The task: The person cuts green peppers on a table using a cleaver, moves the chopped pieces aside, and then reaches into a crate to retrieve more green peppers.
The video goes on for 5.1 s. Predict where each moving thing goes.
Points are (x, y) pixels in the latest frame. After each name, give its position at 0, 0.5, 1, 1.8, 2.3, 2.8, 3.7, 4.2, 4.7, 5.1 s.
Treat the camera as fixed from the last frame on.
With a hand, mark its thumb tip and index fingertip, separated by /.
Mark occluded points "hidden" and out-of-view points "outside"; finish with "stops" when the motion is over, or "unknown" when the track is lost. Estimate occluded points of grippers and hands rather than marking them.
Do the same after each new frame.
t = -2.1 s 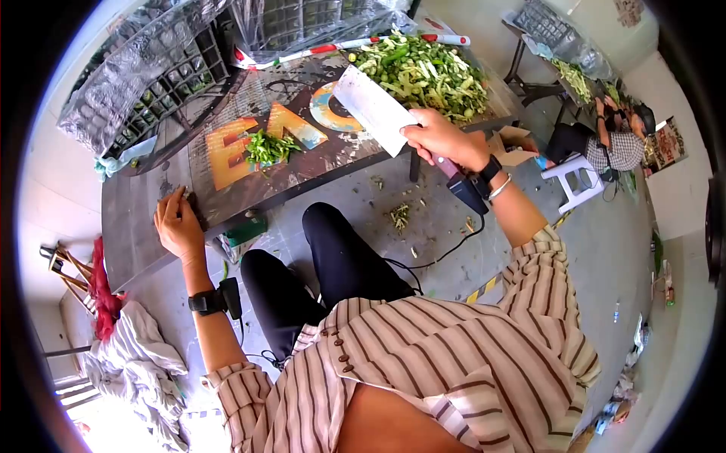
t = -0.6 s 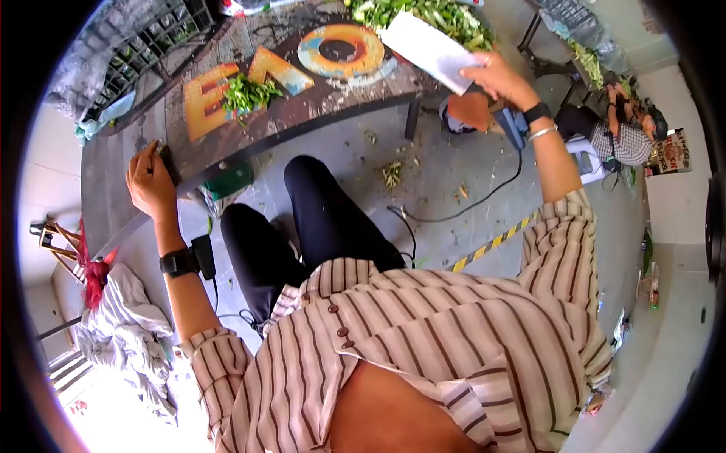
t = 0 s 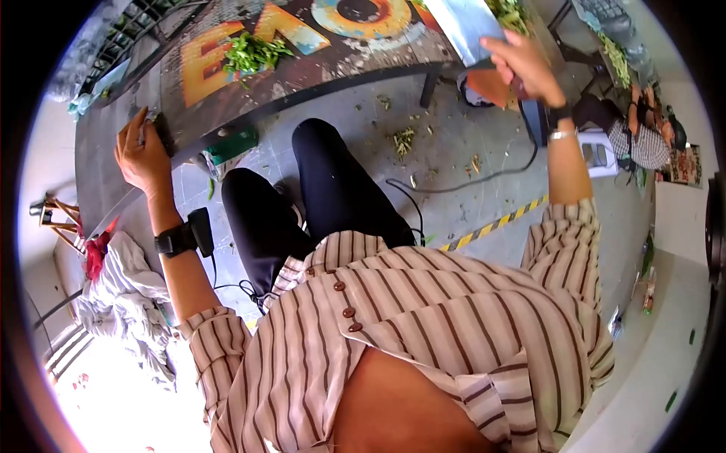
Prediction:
cleaver with dark handle: (470, 27) (421, 37) (428, 52) stops
large pile of chopped green peppers: (507, 14) outside stops
left hand: (145, 121)/(144, 108) (128, 142)/(123, 121) (97, 92)/(98, 67) unknown
right hand: (481, 42)/(490, 50) (442, 62)/(450, 69) (446, 70)/(447, 80) (442, 80)/(443, 84) (442, 74)/(443, 81) (445, 76)/(446, 82) (442, 65)/(444, 71) (444, 72)/(446, 77) stops

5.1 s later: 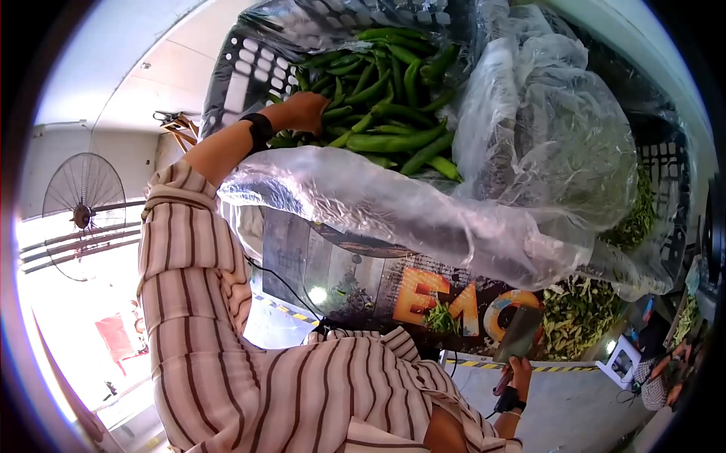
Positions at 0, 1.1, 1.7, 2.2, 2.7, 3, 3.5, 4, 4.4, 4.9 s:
handful of green peppers: (329, 113) (115, 166) (364, 284) (375, 247) stops
handful of green peppers: hidden hidden hidden hidden hidden hidden hidden hidden (399, 81) (382, 82)
left hand: (316, 131)/(320, 111) (125, 171)/(121, 146) (357, 293)/(356, 266) (360, 274)/(353, 224) (298, 262)/(294, 235) (280, 91)/(287, 51) (392, 84)/(366, 54) (415, 97)/(373, 62) (421, 97)/(370, 56) (401, 83)/(369, 60)

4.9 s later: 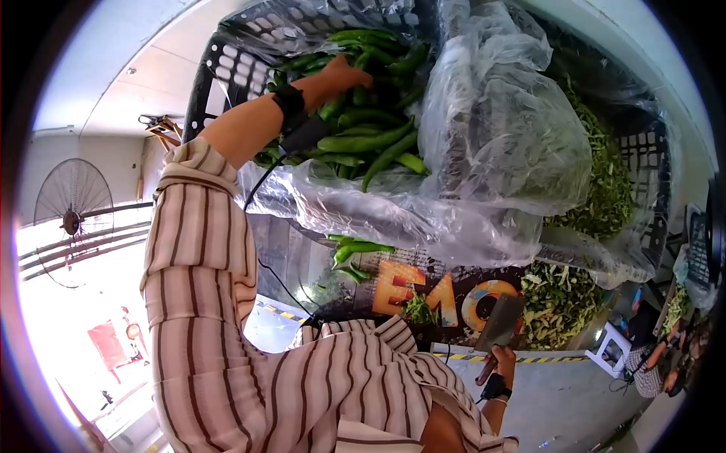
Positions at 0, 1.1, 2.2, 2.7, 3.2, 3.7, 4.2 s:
handful of green peppers: (355, 83) (131, 188) (308, 248) stops
long green pepper: hidden (347, 159) (347, 159) (360, 140) (361, 130) (272, 90) (324, 289)
left hand: (372, 83)/(343, 62) (124, 209)/(121, 143) (287, 260)/(301, 228) (319, 148)/(327, 123) (326, 139)/(329, 120) (218, 99)/(241, 89) (290, 289)/(302, 276)

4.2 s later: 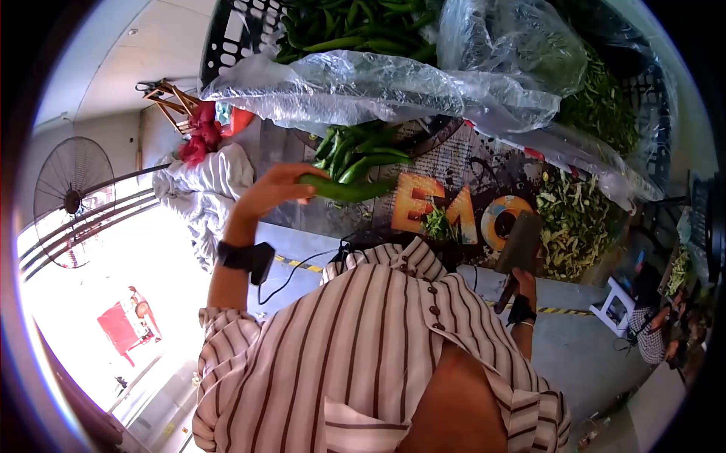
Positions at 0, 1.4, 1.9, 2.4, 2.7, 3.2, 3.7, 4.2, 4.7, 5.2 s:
long green pepper: (347, 190) hidden hidden hidden hidden (367, 147) stops
handful of green peppers: hidden hidden hidden (340, 51) (352, 53) (332, 5) (196, 94) (322, 191) (323, 170) (321, 172)
left hand: (313, 187)/(325, 177) (404, 70)/(417, 69) (349, 34)/(365, 21) (343, 65)/(349, 41) (350, 78)/(350, 54) (325, 32)/(330, 19) (219, 120)/(218, 102) (331, 210)/(322, 192) (330, 188)/(311, 169) (332, 196)/(306, 175)

